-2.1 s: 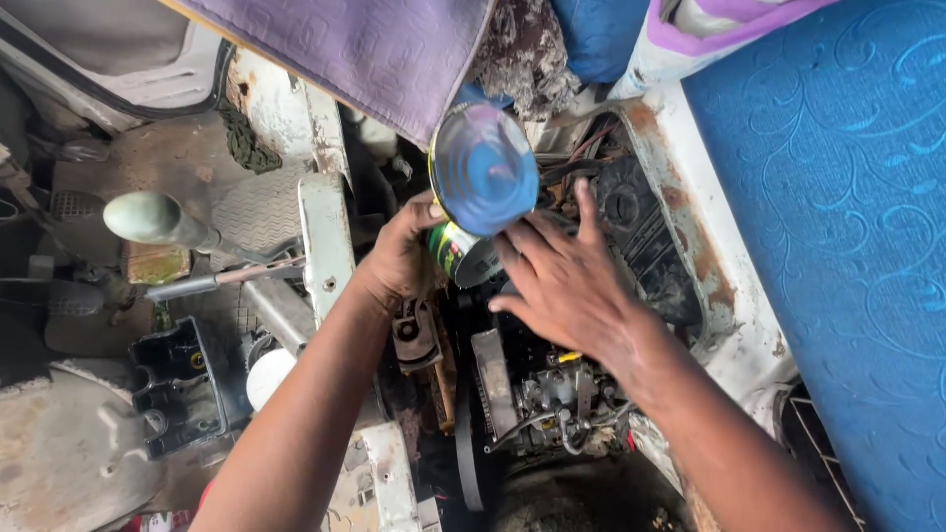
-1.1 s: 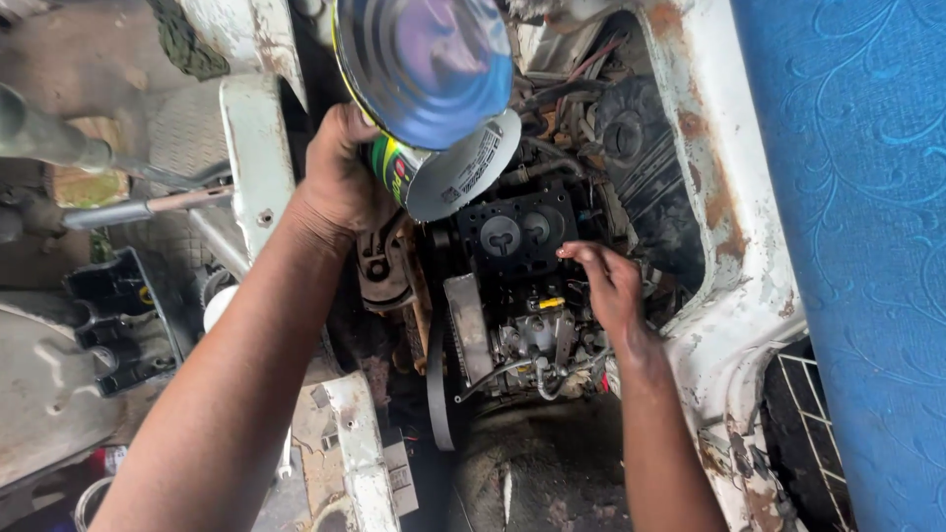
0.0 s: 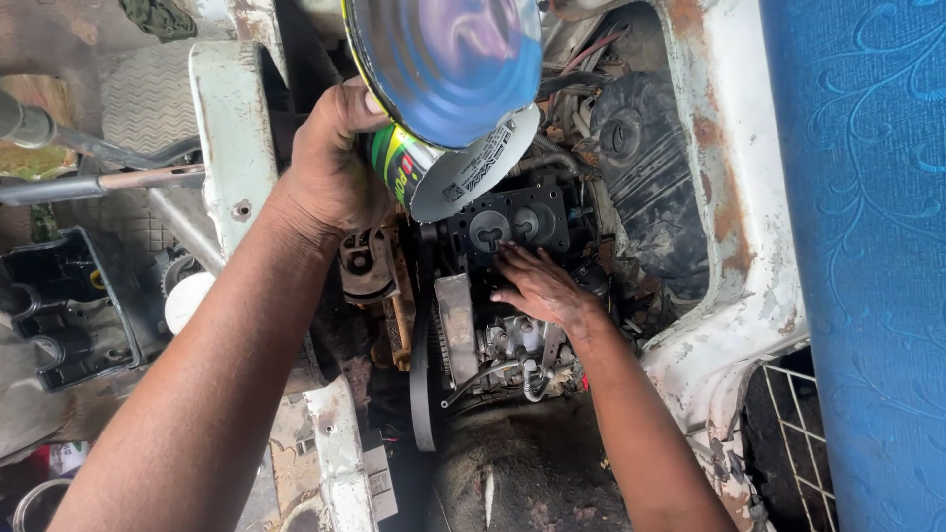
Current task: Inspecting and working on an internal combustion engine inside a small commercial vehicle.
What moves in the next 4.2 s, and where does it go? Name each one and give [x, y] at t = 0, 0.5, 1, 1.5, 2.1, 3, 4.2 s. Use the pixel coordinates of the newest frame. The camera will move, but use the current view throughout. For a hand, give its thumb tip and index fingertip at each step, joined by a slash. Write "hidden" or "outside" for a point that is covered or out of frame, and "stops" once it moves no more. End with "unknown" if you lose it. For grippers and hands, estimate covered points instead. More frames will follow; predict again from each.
green and yellow tin can with cut-open lid: [443, 100] [445, 101] [430, 94] [415, 91] [414, 89] [387, 91] [377, 87]
left hand: [380, 103]/[446, 84] [386, 102]/[448, 85] [371, 112]/[428, 88] [370, 106]/[410, 67] [368, 110]/[413, 70] [361, 99]/[398, 61] [353, 89]/[387, 44]
right hand: [492, 300]/[497, 257] [500, 287]/[510, 240] [506, 250]/[531, 201] [450, 253]/[466, 202] [464, 271]/[451, 235] [467, 268]/[453, 231] [471, 280]/[455, 252]

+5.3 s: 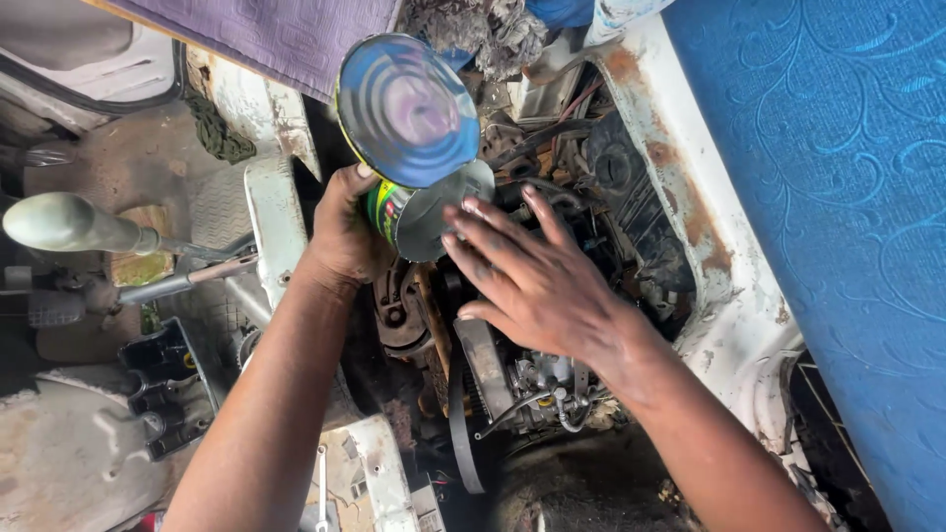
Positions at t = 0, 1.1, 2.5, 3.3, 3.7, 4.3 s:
green and yellow tin can with cut-open lid: [409, 151] [413, 159] [431, 165] [431, 161] [434, 162] [440, 164]
left hand: [369, 170]/[417, 152] [380, 178]/[422, 161] [385, 191]/[433, 169] [388, 183]/[437, 163] [396, 189]/[438, 178] [407, 185]/[445, 176]
right hand: [460, 323]/[452, 239] [420, 325]/[412, 260] [574, 270]/[567, 262] [550, 280]/[579, 247] [521, 277]/[550, 239] [537, 268]/[567, 226]

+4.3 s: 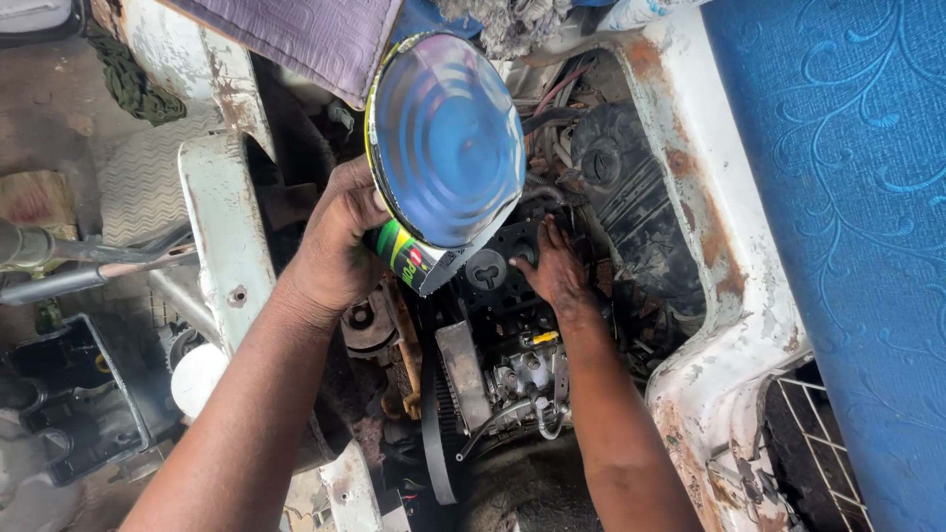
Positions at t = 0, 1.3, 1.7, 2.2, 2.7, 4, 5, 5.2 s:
green and yellow tin can with cut-open lid: [439, 168] [434, 168] [434, 166] [451, 167] [460, 165] [472, 171] [480, 196] [460, 201]
left hand: [398, 195]/[441, 181] [383, 195]/[440, 157] [383, 190]/[441, 156] [398, 190]/[456, 159] [407, 190]/[464, 138] [412, 189]/[476, 163] [444, 218]/[471, 145] [423, 221]/[449, 155]
right hand: [512, 265]/[544, 222] [509, 323]/[522, 293] [510, 310]/[528, 281] [514, 277]/[527, 276] [506, 290]/[529, 267] [501, 353]/[514, 286] [609, 277]/[562, 255] [580, 268]/[537, 255]

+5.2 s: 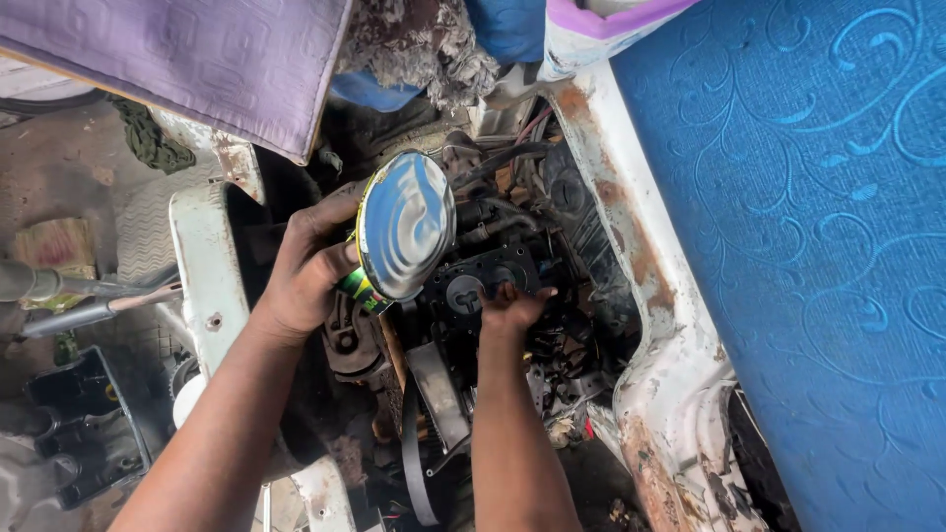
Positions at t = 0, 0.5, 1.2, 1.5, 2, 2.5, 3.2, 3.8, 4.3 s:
green and yellow tin can with cut-open lid: [396, 239] [397, 252] [416, 254] stops
left hand: [358, 258]/[391, 201] [364, 267]/[388, 195] [380, 271]/[413, 198] stops
right hand: [555, 293]/[516, 282] [510, 241]/[500, 257] [530, 339]/[516, 306] [496, 290]/[489, 288] [502, 334]/[521, 289] [474, 365]/[485, 331] [480, 363]/[460, 356] [471, 347]/[455, 331] [488, 360]/[483, 341]

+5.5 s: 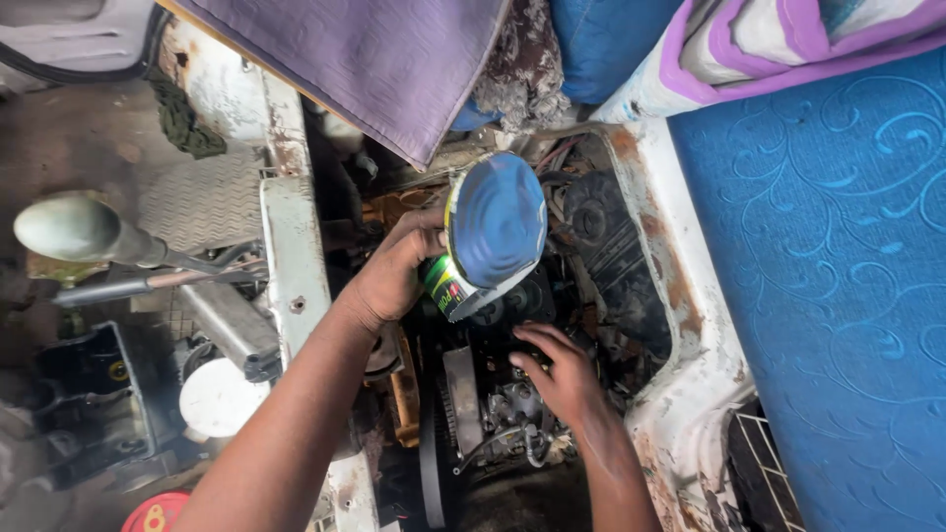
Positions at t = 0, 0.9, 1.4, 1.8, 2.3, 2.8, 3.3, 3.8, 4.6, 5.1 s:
green and yellow tin can with cut-open lid: [485, 241] [478, 232] [438, 202] [467, 212] [480, 224] [479, 229] [472, 222] [469, 220] [461, 219] [458, 219]
left hand: [448, 248]/[485, 222] [456, 227]/[473, 199] [397, 202]/[440, 193] [421, 207]/[464, 207] [446, 226]/[485, 217] [446, 232]/[483, 216] [439, 224]/[476, 223] [433, 226]/[467, 228] [425, 229]/[460, 229] [421, 231]/[452, 235]
right hand: [511, 360]/[515, 332] [436, 358]/[462, 289] [611, 298]/[533, 262] [548, 317]/[542, 301] [494, 354]/[513, 339] [514, 348]/[526, 326] [498, 350]/[511, 327] [482, 356]/[479, 330] [480, 357]/[463, 323] [486, 360]/[477, 339]

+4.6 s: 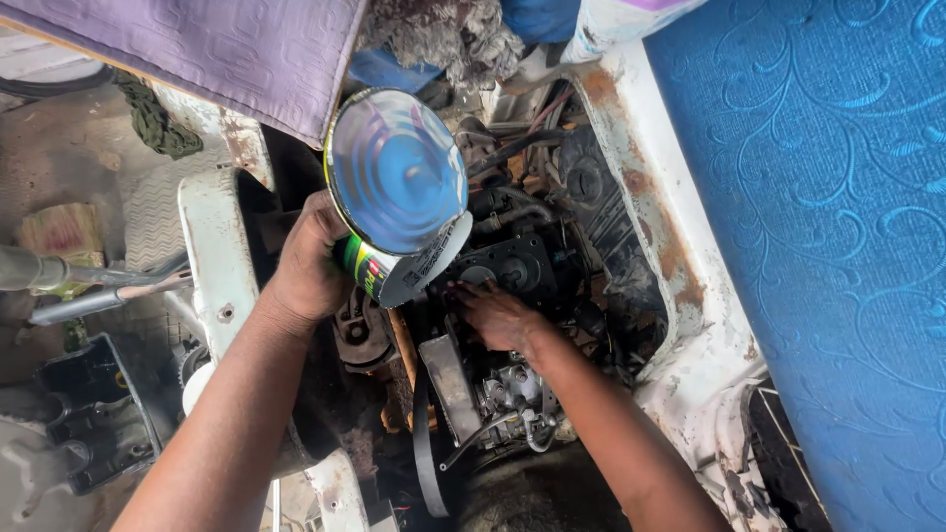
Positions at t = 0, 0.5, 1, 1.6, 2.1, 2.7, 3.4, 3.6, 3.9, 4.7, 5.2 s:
green and yellow tin can with cut-open lid: [395, 199] [396, 200] [379, 193] [413, 219] [428, 228] [381, 210] [381, 194] [367, 195] [364, 189] [374, 182] [385, 180]
left hand: [349, 216]/[398, 211] [352, 219]/[394, 219] [336, 187]/[390, 171] [374, 188]/[418, 190] [403, 219]/[432, 207] [349, 206]/[380, 196] [338, 185]/[378, 168] [328, 191]/[370, 178] [329, 186]/[365, 174] [335, 173]/[375, 163] [341, 174]/[380, 162]
right hand: [473, 341]/[454, 307] [478, 345]/[468, 323] [383, 356]/[430, 252] [406, 368]/[396, 314] [371, 356]/[411, 261] [553, 313]/[480, 268] [479, 309]/[470, 299] [466, 324]/[457, 307] [491, 344]/[490, 347] [493, 352]/[500, 326] [499, 325]/[504, 294]

